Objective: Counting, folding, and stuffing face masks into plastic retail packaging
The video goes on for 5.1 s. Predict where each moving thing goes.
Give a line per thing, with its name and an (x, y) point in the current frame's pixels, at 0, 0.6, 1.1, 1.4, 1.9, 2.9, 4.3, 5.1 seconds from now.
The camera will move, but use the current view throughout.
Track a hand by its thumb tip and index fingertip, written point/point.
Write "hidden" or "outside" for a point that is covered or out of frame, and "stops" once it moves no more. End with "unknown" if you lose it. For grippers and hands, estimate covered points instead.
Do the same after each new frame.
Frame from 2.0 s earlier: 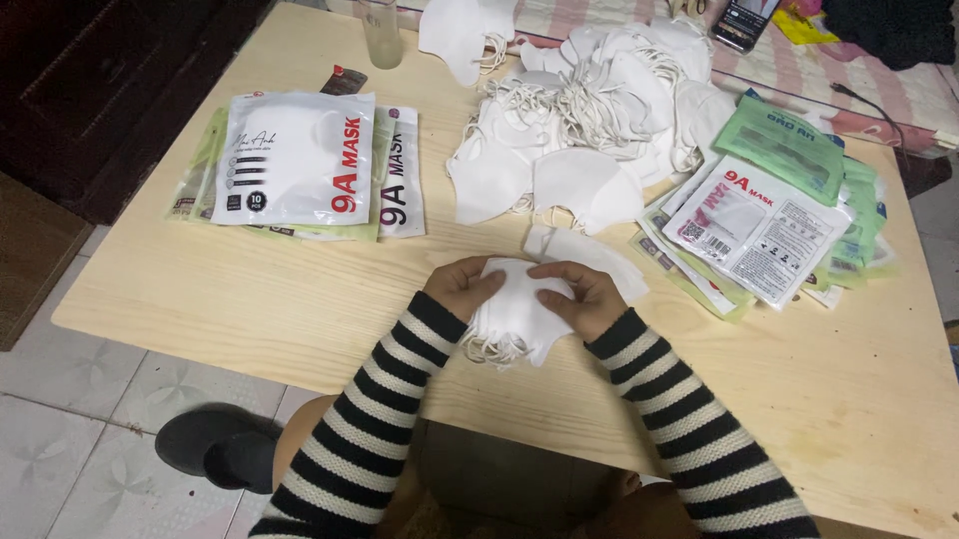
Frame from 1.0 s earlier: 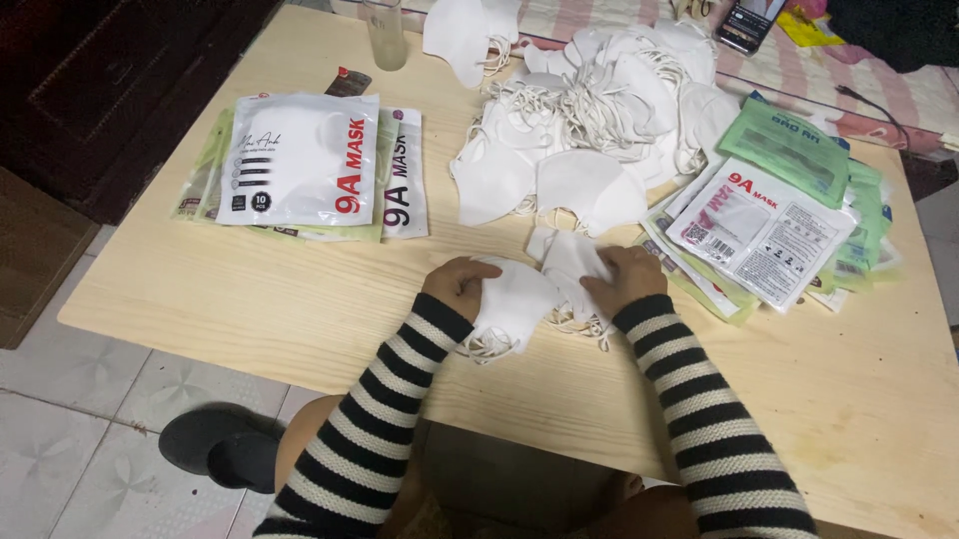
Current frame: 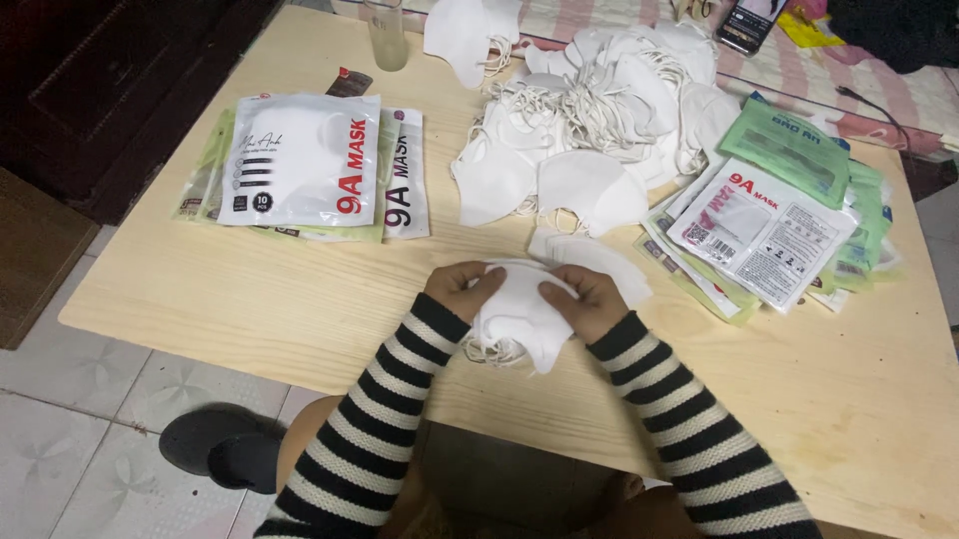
white folded face mask: hidden (587, 277) (588, 278) (586, 278) (555, 300) hidden hidden hidden
right hand: (541, 285)/(539, 283) (598, 283)/(612, 253) (610, 266)/(613, 262) (611, 262)/(614, 256) (580, 271)/(575, 264) (584, 281)/(603, 252) (536, 292)/(536, 287) (588, 278)/(611, 244)

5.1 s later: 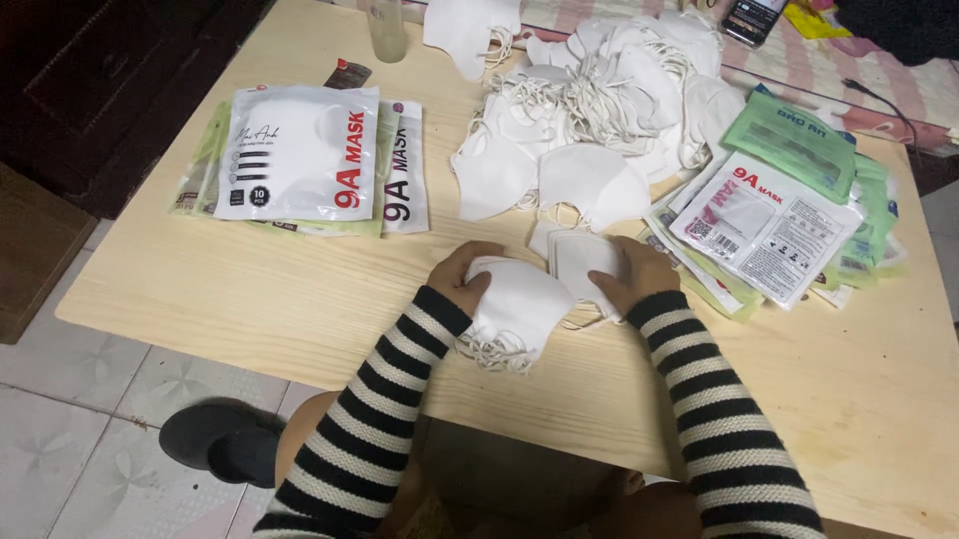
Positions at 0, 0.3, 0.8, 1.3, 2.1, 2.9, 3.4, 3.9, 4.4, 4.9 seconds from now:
stack of white face masks: (514, 308) (512, 311) (509, 310) (500, 315) (516, 306) (508, 299) (510, 290) (502, 291) (518, 304) (515, 289)
white folded face mask: (584, 266) (584, 266) (587, 271) (563, 293) hidden hidden hidden hidden hidden hidden
white folded face mask: hidden hidden hidden hidden (584, 265) (587, 272) (594, 264) (578, 282) (547, 299) hidden
left hand: (486, 267)/(501, 250) (485, 273)/(507, 275) (486, 278)/(506, 275) (508, 253)/(507, 263) (500, 262)/(494, 266) (482, 257)/(483, 252) (477, 248)/(485, 246) (476, 245)/(483, 240) (506, 259)/(513, 252) (483, 251)/(487, 238)
right hand: (591, 274)/(614, 240) (591, 272)/(615, 245) (622, 249)/(626, 244) (587, 259)/(586, 254) (586, 264)/(602, 244) (608, 266)/(617, 255) (621, 246)/(627, 240) (597, 252)/(598, 247) (558, 270)/(565, 269) (593, 258)/(609, 241)

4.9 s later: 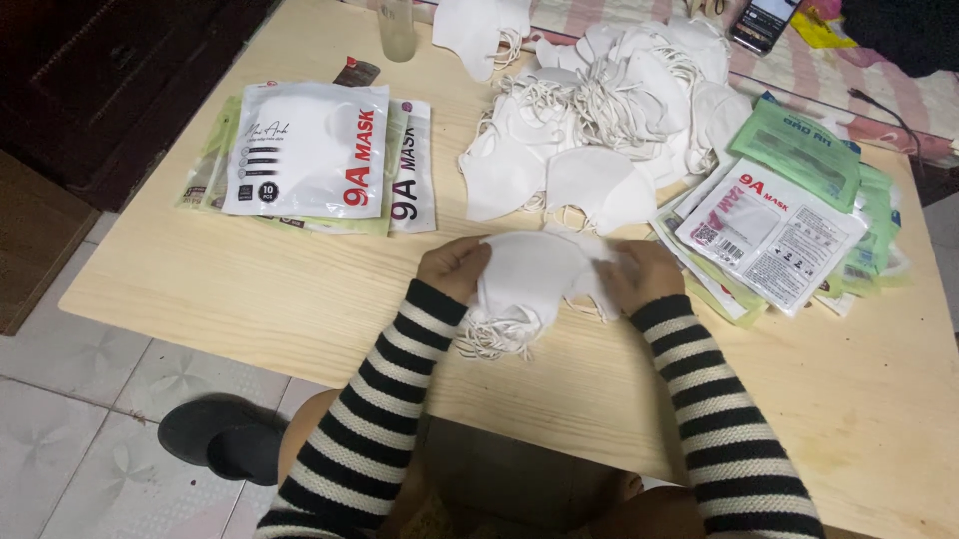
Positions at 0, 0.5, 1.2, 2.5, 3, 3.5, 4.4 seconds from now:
stack of white face masks: (520, 289) (518, 289) (514, 288) (522, 301) (511, 305) (522, 302) (490, 271)
white folded face mask: (596, 269) (596, 269) (598, 257) (543, 291) (557, 281) (539, 293) (581, 255)
left hand: (490, 249)/(493, 237) (485, 245)/(489, 237) (485, 248)/(489, 243) (502, 258)/(503, 248) (493, 254)/(496, 246) (507, 259)/(504, 251) (440, 222)/(444, 210)
right hand: (597, 260)/(613, 243) (598, 272)/(618, 248) (642, 246)/(643, 241) (580, 261)/(579, 257) (599, 254)/(593, 250) (580, 264)/(579, 259) (609, 254)/(605, 243)

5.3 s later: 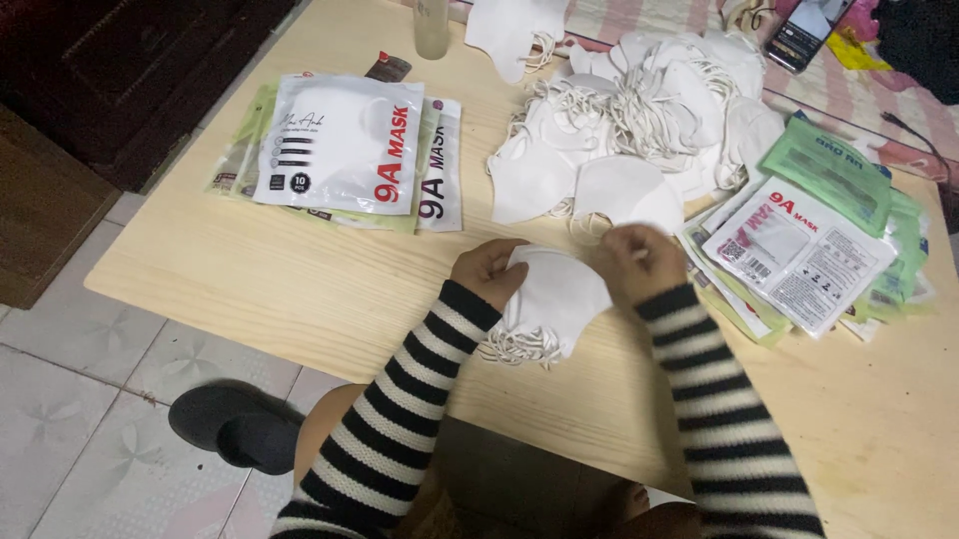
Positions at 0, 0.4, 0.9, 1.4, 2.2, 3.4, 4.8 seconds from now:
stack of white face masks: (547, 304) (555, 307) (550, 312) (537, 316) (543, 325) (545, 324) (551, 319)
bundle of white face masks: (529, 175) (529, 175) (529, 175) (529, 175) (532, 173) (636, 278) (693, 281)
white folded face mask: (626, 192) (613, 188) (617, 207) (598, 296) hidden hidden hidden
left hand: (526, 263)/(528, 240) (520, 270)/(528, 243) (525, 283)/(537, 267) (554, 274)/(545, 268) (535, 286)/(531, 288) (536, 282)/(532, 281) (538, 280)/(544, 264)
right hand: (602, 244)/(606, 235) (614, 200)/(629, 161) (642, 193)/(650, 184) (621, 273)/(626, 264) (560, 176)/(623, 156) (642, 249)/(637, 224) (580, 292)/(583, 293)

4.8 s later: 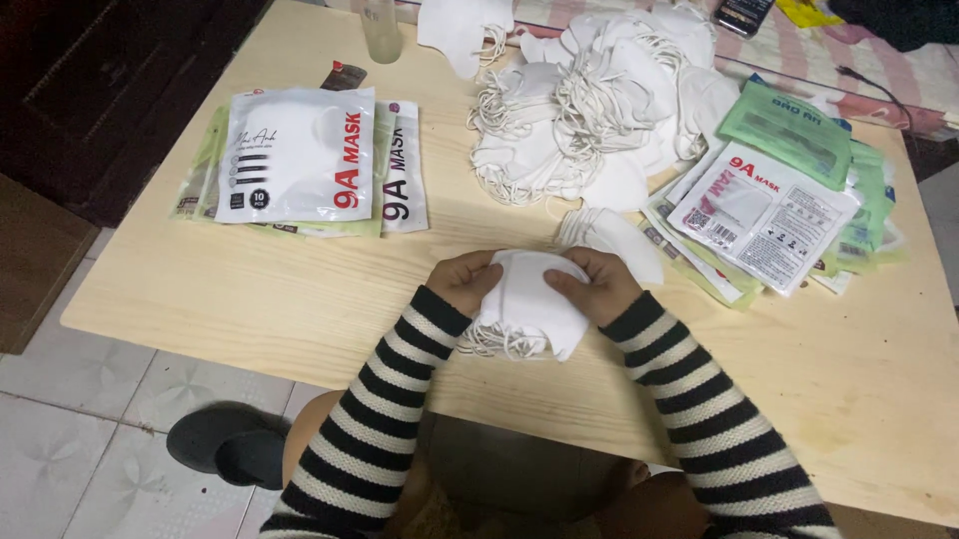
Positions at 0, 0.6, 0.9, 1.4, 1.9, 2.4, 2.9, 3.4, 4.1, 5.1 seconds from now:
stack of white face masks: (521, 305) (517, 308) (513, 314) (515, 312) (512, 315) (518, 315) (519, 315) (519, 315) (504, 314) (512, 314)
white folded face mask: hidden hidden (602, 244) (606, 249) (555, 308) (529, 312) hidden hidden hidden hidden
white folded face mask: hidden hidden hidden hidden hidden hidden (600, 247) (603, 250) (584, 302) (545, 296)
left hand: (504, 269)/(510, 253) (495, 269)/(500, 263) (486, 276)/(491, 274) (488, 270)/(494, 272) (498, 272)/(501, 271) (500, 272)/(505, 266) (499, 273)/(503, 269) (498, 273)/(502, 270) (501, 270)/(504, 267) (501, 264)/(505, 263)
right hand: (547, 276)/(550, 277) (604, 230)/(605, 225) (602, 257)/(633, 219) (626, 230)/(631, 222) (554, 260)/(559, 255) (534, 267)/(537, 269) (602, 255)/(629, 225) (620, 243)/(626, 230) (600, 277)/(605, 245) (560, 261)/(564, 249)

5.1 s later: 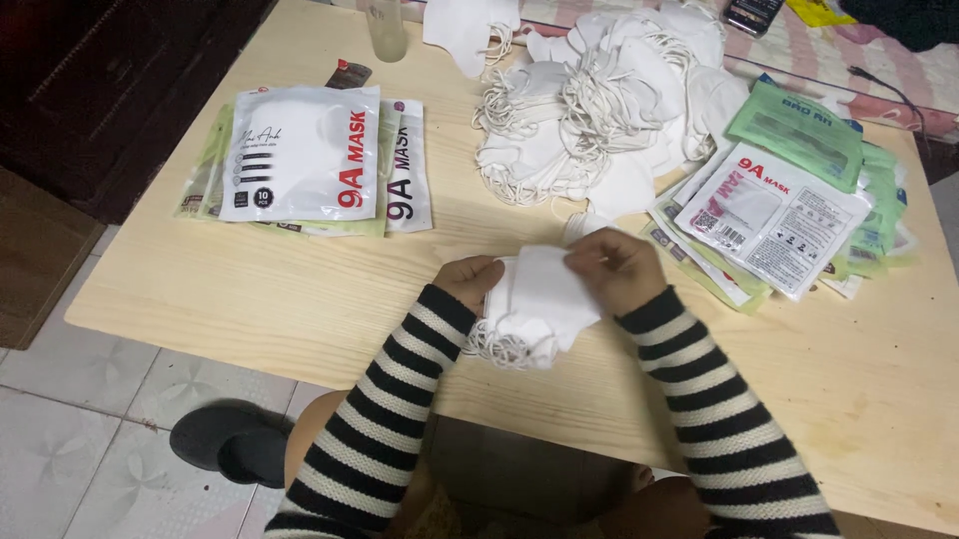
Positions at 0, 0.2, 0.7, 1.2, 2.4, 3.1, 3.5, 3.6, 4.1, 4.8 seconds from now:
white folded face mask: (551, 296) (571, 298) (539, 310) hidden hidden hidden hidden hidden hidden hidden
white folded face mask: hidden hidden hidden hidden hidden (602, 248) (606, 243) (608, 234) (536, 300) hidden
left hand: (507, 264)/(511, 263) (505, 263)/(508, 261) (513, 268)/(512, 262) (502, 265)/(505, 256) (494, 263)/(498, 261) (493, 273)/(504, 246) (493, 276)/(509, 269) (495, 278)/(508, 269) (502, 264)/(502, 267) (493, 269)/(493, 271)
right hand: (566, 262)/(571, 249) (578, 262)/(582, 249) (553, 267)/(555, 261) (613, 265)/(642, 227) (557, 274)/(564, 267) (607, 264)/(635, 232) (633, 235)/(641, 225) (636, 225)/(644, 217) (552, 279)/(555, 270) (612, 266)/(637, 229)

